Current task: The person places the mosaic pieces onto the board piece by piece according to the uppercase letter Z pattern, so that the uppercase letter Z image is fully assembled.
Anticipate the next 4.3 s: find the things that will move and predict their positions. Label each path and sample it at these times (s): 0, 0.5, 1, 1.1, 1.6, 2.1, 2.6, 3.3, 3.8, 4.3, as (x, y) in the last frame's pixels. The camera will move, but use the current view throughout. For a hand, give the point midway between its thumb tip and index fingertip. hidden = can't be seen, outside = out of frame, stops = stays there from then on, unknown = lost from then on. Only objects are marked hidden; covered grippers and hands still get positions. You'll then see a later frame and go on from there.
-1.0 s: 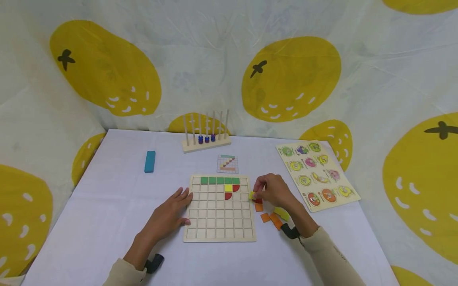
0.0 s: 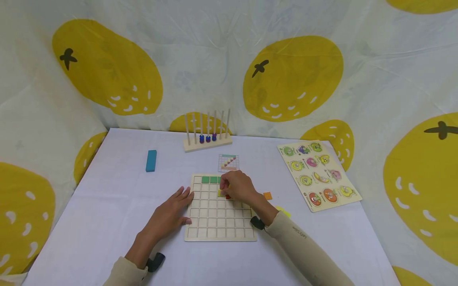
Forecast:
red quarter-circle mosaic tile: (256, 196) (256, 196) (256, 196) (255, 196) (256, 192) (255, 188) (255, 190) (238, 194) (222, 202) (221, 204)
right hand: (226, 193) (227, 194) (254, 190) (258, 191) (260, 193) (260, 189) (261, 190) (243, 194) (227, 201) (224, 203)

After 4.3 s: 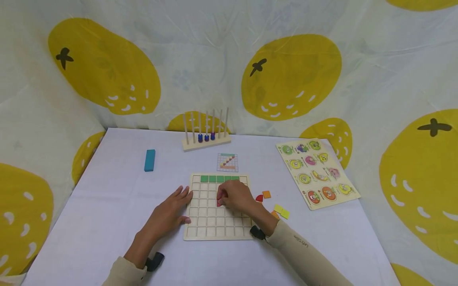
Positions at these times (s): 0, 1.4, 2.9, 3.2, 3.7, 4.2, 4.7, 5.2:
yellow square mosaic tile: (278, 210) (279, 210) (268, 202) (251, 200) (225, 199) (213, 201) stops
right hand: (223, 202) (284, 207) (275, 202) (259, 199) (232, 199) (219, 201) (216, 203) (225, 202)

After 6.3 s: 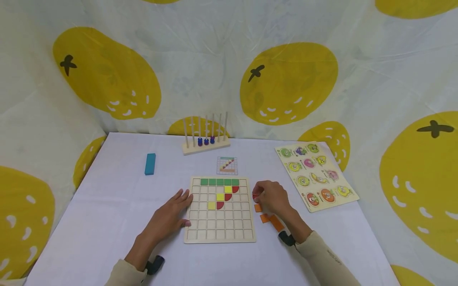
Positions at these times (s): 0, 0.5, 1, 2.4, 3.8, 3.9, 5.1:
red quarter-circle mosaic tile: (256, 199) (255, 197) (247, 196) (213, 216) stops
right hand: (259, 198) (261, 199) (252, 198) (217, 214) (238, 206) (246, 205) (290, 218)

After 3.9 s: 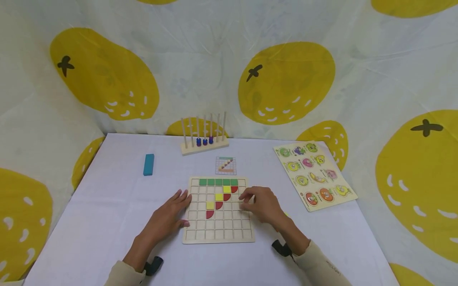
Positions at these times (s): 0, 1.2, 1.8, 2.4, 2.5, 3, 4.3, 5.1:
yellow square mosaic tile: (283, 215) (282, 215) (271, 209) (233, 205) (226, 205) (202, 212) stops
right hand: (245, 205) (289, 218) (279, 209) (240, 204) (233, 204) (209, 211) (242, 194) (273, 195)

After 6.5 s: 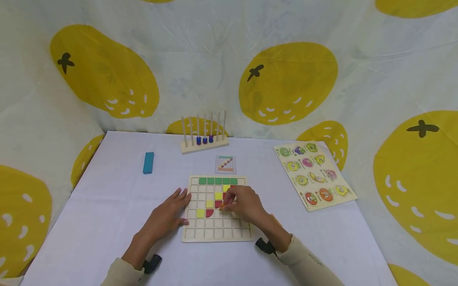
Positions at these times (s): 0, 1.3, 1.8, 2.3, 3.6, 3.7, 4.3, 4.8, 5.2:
orange square mosaic tile: (222, 207) (200, 223) stops
orange square mosaic tile: (256, 208) (256, 208) (256, 208) (256, 208) (229, 215) (222, 215) (208, 222) stops
right hand: (228, 209) (208, 221) (238, 208) (259, 208) (233, 214) (227, 216) (212, 221) (215, 222) (238, 214)

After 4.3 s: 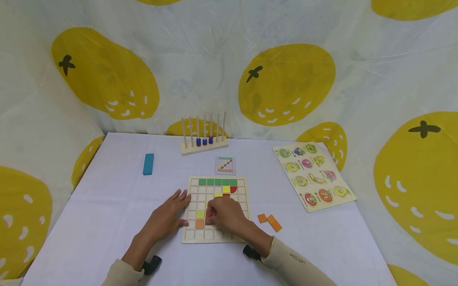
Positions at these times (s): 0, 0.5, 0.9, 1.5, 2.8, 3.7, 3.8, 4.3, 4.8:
orange square mosaic tile: (262, 218) (262, 218) (262, 218) (262, 218) (228, 218) (218, 224) stops
right hand: (212, 221) (215, 222) (238, 215) (266, 219) (234, 219) (222, 224) (222, 223) (250, 214) (276, 217)

